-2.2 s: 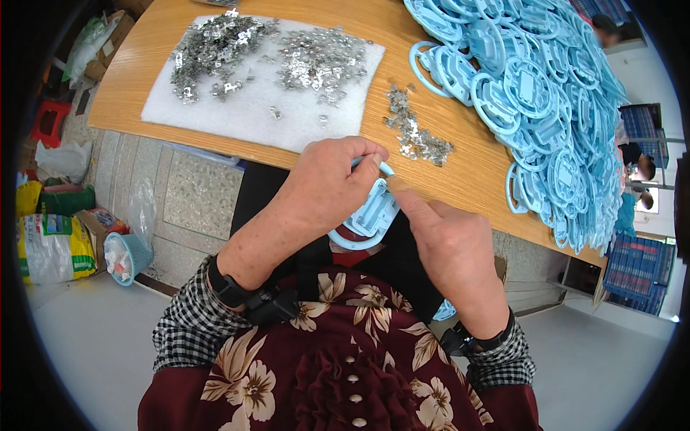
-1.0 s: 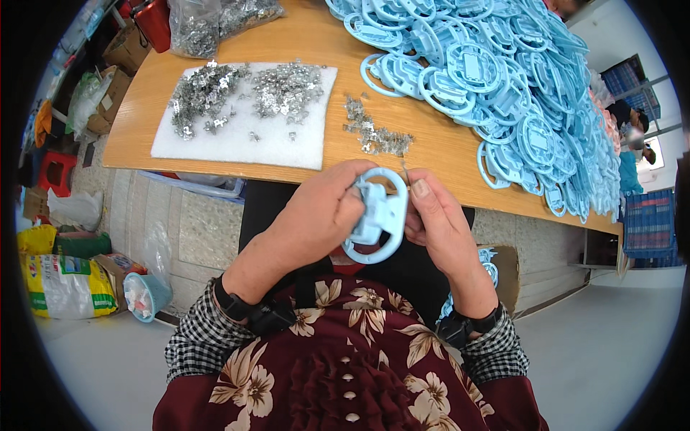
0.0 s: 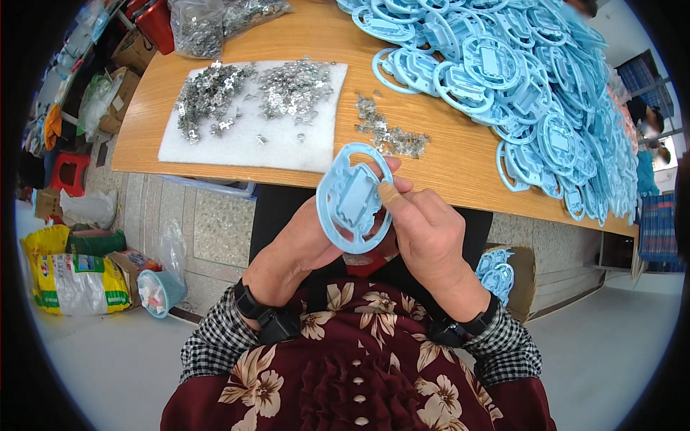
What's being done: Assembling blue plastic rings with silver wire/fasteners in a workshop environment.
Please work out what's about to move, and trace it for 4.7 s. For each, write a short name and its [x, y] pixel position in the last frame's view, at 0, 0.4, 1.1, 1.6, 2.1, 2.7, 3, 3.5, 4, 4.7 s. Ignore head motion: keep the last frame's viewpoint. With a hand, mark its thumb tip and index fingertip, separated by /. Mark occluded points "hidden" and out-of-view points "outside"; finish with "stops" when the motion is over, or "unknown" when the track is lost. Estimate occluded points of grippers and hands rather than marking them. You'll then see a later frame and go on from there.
light blue plastic ring: [355, 198] [346, 195] [434, 227] [467, 242] hidden hidden hidden hidden hidden hidden
light blue plastic ring: hidden hidden hidden hidden hidden hidden [354, 18] outside [396, 193] [379, 256]
small thin screwdriver: [403, 203] [408, 218] [471, 237] [517, 275] [530, 286] [530, 274] [530, 265] [528, 243] [468, 188] [432, 229]
left hand: [365, 181]/[389, 163] [345, 171]/[393, 171] [416, 197]/[428, 188] [431, 221]/[429, 193] [425, 185]/[423, 173] [351, 36]/[372, 20] [324, 21]/[334, 17] outside [364, 186]/[386, 174] [370, 227]/[388, 221]
right hand: [392, 213]/[379, 189] [406, 221]/[405, 210] [454, 257]/[448, 227] [497, 248]/[486, 243] [527, 284]/[519, 287] [518, 246]/[515, 238] [521, 247]/[517, 238] [516, 244]/[506, 232] [450, 197]/[433, 193] [415, 241]/[402, 241]

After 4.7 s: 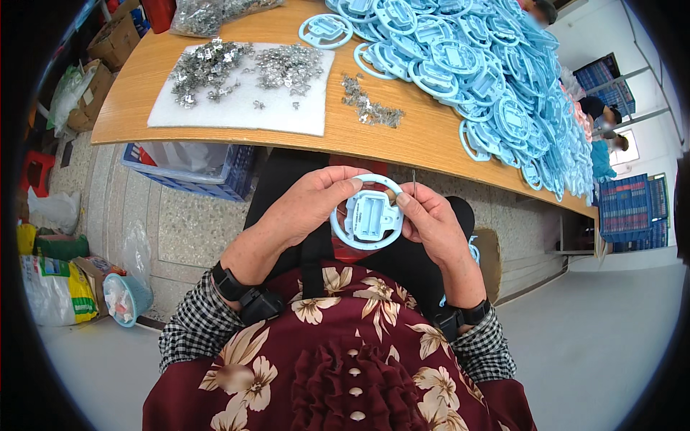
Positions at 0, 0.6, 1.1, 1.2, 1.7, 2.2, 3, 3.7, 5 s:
light blue plastic ring: [368, 212] [354, 202] [357, 189] [355, 189] [349, 179] [347, 178] [352, 181] [358, 186] [379, 165]
small thin screwdriver: [414, 183] [387, 167] [395, 159] [396, 157] [432, 144] [412, 118] [418, 146] [418, 155] [431, 181]
small silver metal clip: hidden hidden hidden hidden hidden hidden hidden [379, 151] [406, 193]
left hand: [360, 182]/[373, 181] [348, 178]/[360, 177] [352, 171]/[368, 168] [351, 168]/[366, 172] [352, 145]/[360, 159] [347, 143]/[351, 152] [356, 145]/[365, 145] [373, 154]/[375, 161] [384, 151]/[385, 124]
right hand: [400, 194]/[387, 197] [380, 183]/[372, 190] [383, 173]/[379, 182] [379, 172]/[376, 183] [418, 145]/[420, 146] [405, 124]/[409, 124] [398, 142]/[402, 136] [395, 156]/[399, 149] [414, 189]/[414, 186]

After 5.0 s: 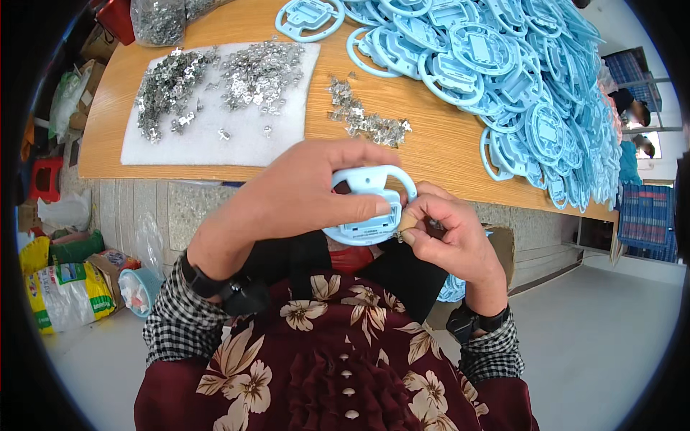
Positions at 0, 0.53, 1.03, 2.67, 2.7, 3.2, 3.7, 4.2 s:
light blue plastic ring: [367, 206] [361, 196] [364, 197] [330, 209] [329, 209] [313, 208] [281, 225] [296, 198]
small thin screwdriver: [431, 224] [416, 198] [401, 195] [401, 205] [399, 203] [374, 168] [269, 127] [340, 137]
small silver metal clip: [400, 237] [389, 187] hidden hidden hidden hidden hidden hidden
left hand: [372, 192]/[378, 146] [366, 186]/[362, 157] [369, 184]/[366, 160] [342, 172]/[367, 190] [341, 170]/[366, 191] [320, 178]/[339, 198] [262, 203]/[281, 175] [269, 167]/[292, 152]
right hand: [409, 232]/[410, 228] [397, 192]/[404, 180] [403, 200]/[398, 180] [366, 197]/[368, 165] [360, 198]/[363, 164] [339, 193]/[342, 181] [281, 135]/[274, 117] [307, 169]/[314, 158]

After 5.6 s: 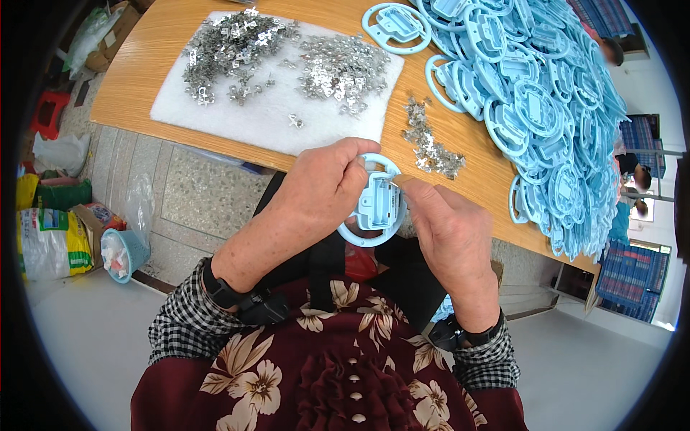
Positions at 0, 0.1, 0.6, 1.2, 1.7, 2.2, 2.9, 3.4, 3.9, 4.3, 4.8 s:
light blue plastic ring: [371, 200] [371, 201] [372, 201] [370, 203] [385, 221] [409, 239] [384, 225] [388, 226] [398, 222] [414, 262] [281, 205]
small thin screwdriver: [391, 182] hidden hidden hidden [433, 188] [467, 198] [437, 208] [474, 208] [476, 198] [447, 195] [312, 113]
left hand: [359, 158]/[370, 150] [360, 159]/[369, 151] [361, 158]/[368, 151] [360, 162]/[370, 153] [371, 176]/[388, 171] [390, 221]/[416, 192] [406, 223]/[421, 202] [396, 205]/[427, 210] [415, 203]/[439, 205] [400, 266]/[452, 214] [283, 202]/[289, 163]
right hand: [414, 208]/[405, 181] [417, 212]/[404, 182] [419, 210]/[409, 190] [410, 200]/[400, 188] [438, 194]/[423, 187] [459, 214]/[441, 216] [417, 224]/[414, 228] [448, 216]/[442, 210] [455, 203]/[440, 197] [422, 205]/[408, 214] [307, 126]/[315, 119]

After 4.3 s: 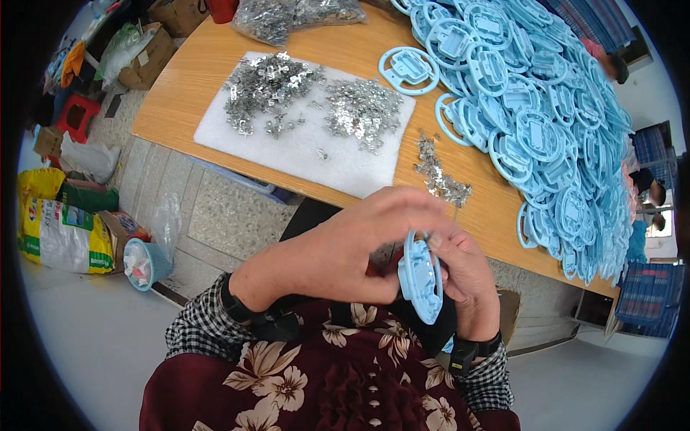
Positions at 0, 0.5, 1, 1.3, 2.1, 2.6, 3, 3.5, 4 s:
light blue plastic ring: [422, 277] [308, 223] [332, 217] [347, 217] [353, 212] stops
small thin screwdriver: [454, 219] [337, 148] [391, 194] [403, 176] [410, 195] [386, 187] [390, 177] [382, 193] hidden
small silver metal clip: hidden hidden [344, 181] [366, 189] [375, 190] hidden hidden hidden hidden
left hand: [408, 277]/[450, 230] [311, 220]/[316, 188] [337, 186]/[340, 191] [356, 190]/[355, 195] [348, 172]/[364, 173] [354, 183]/[367, 173] [356, 185]/[365, 173] [349, 169]/[366, 168] [347, 171]/[364, 170]
right hand: [431, 228]/[419, 237] [332, 158]/[339, 152] [355, 190]/[362, 180] [374, 200]/[378, 192] [383, 195]/[387, 185] [382, 194]/[385, 186] [385, 189]/[387, 179] [397, 213]/[385, 187] [398, 212]/[380, 192]

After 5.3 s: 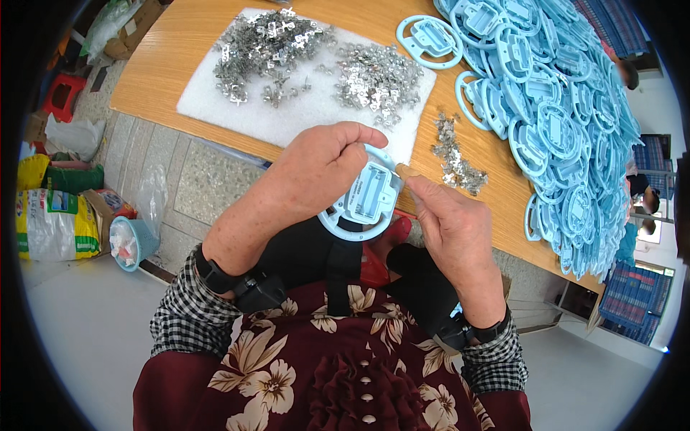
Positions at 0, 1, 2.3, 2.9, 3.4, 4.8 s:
light blue plastic ring: [362, 194] [379, 209] [404, 209] [490, 299] hidden hidden
light blue plastic ring: [430, 42] [430, 42] [430, 42] [430, 42] [429, 36] [397, 243]
small thin screwdriver: hidden [430, 175] [410, 238] hidden hidden [476, 130]
left hand: [359, 148]/[376, 146] [378, 167]/[402, 153] [423, 194]/[446, 185] [481, 279]/[479, 259] [433, 65]/[429, 8] [405, 195]/[415, 203]
right hand: [418, 204]/[407, 177] [432, 190]/[417, 181] [427, 245]/[424, 227] [503, 293]/[497, 287] [491, 288]/[486, 286] [472, 137]/[475, 127]

